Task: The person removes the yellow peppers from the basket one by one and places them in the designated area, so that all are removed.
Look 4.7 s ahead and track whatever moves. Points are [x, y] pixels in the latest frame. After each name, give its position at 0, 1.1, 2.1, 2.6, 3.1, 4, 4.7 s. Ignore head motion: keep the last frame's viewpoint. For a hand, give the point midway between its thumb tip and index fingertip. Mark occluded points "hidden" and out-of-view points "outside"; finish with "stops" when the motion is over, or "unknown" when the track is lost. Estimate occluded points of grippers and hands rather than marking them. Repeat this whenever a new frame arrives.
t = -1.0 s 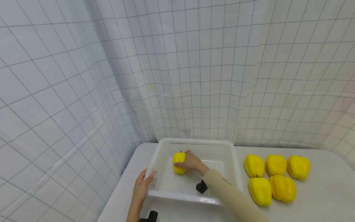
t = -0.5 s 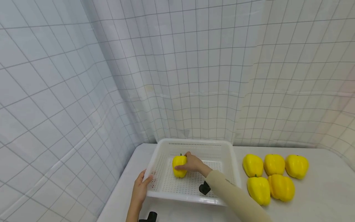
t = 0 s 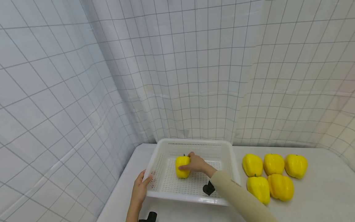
yellow bell pepper: [183, 166] [190, 160] [208, 154] [223, 153] [246, 157] [297, 170] [305, 186]
right hand: [178, 163] [185, 156] [203, 149] [219, 147] [242, 149] [297, 163] [306, 178]

